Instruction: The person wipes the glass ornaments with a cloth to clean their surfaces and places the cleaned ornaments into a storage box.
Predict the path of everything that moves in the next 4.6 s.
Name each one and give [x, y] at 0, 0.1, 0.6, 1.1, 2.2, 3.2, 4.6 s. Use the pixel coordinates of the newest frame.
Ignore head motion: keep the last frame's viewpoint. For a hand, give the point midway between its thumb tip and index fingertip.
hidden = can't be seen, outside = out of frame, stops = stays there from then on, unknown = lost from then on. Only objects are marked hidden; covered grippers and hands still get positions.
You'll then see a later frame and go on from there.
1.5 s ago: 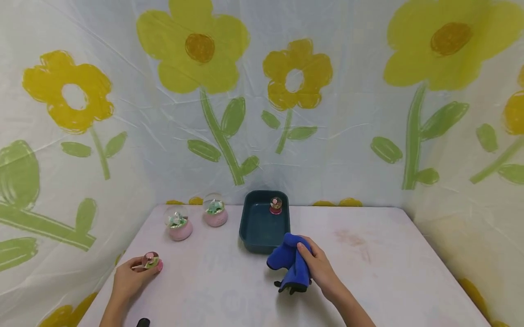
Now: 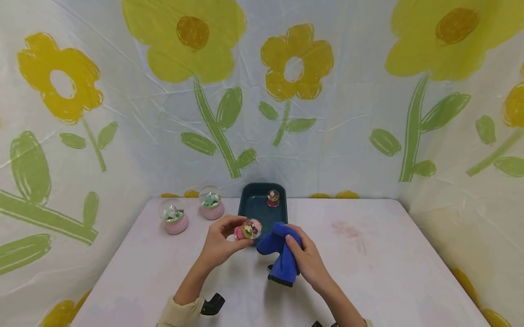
small snow globe with bright pink base: [249, 230] [254, 231] [267, 246] [269, 249] [271, 246] [271, 247] [266, 249]
left hand: [257, 232] [261, 234] [279, 247] [282, 250] [283, 247] [283, 248] [274, 245]
right hand: [294, 231] [294, 230] [290, 233] [282, 239] [287, 234] [287, 234] [279, 239]

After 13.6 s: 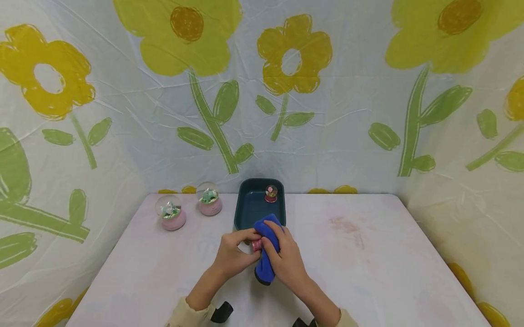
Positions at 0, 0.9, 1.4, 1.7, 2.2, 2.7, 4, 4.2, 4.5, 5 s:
blue cleaning cloth: [267, 246] [267, 247] [266, 245] [268, 247] [274, 246] [284, 240] [315, 248] stops
small snow globe with bright pink base: [259, 244] [259, 240] [258, 244] [262, 242] [264, 243] [252, 229] [257, 187] stops
left hand: [269, 245] [267, 243] [269, 244] [271, 244] [272, 243] [264, 233] [269, 187] stops
right hand: [271, 231] [276, 225] [271, 231] [280, 231] [290, 224] [302, 220] [333, 226] stops

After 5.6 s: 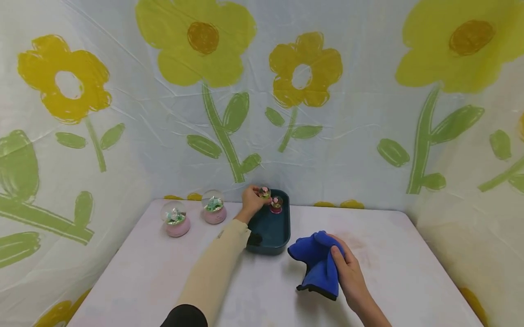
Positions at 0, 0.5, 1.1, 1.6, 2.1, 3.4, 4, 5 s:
blue cleaning cloth: [318, 263] [314, 262] [313, 261] [314, 261] [313, 261] [303, 261] [296, 260] [291, 258]
left hand: [274, 195] [273, 197] [274, 198] [275, 201] [276, 202] [237, 193] [182, 225] [181, 221]
right hand: [338, 240] [334, 239] [332, 239] [333, 239] [333, 238] [320, 238] [313, 238] [307, 238]

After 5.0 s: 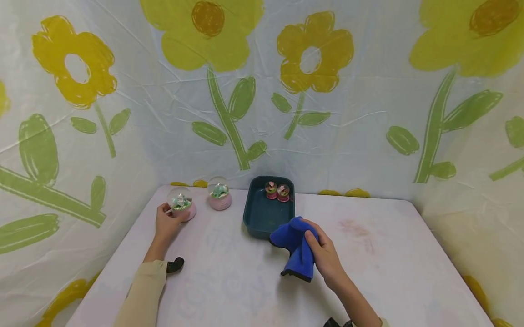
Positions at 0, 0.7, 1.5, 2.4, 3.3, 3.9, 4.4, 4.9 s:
blue cleaning cloth: [296, 246] [296, 243] [296, 247] [294, 247] [295, 240] [285, 243] [287, 242] [286, 237]
large snow globe with pale pink base: [181, 205] [182, 205] [175, 199] [202, 209] [260, 232] [260, 235] [265, 241] [266, 231]
left hand: [187, 208] [191, 209] [187, 205] [208, 213] [260, 234] [266, 233] [271, 237] [266, 231]
right hand: [313, 226] [311, 223] [308, 227] [305, 227] [304, 221] [295, 229] [294, 226] [297, 221]

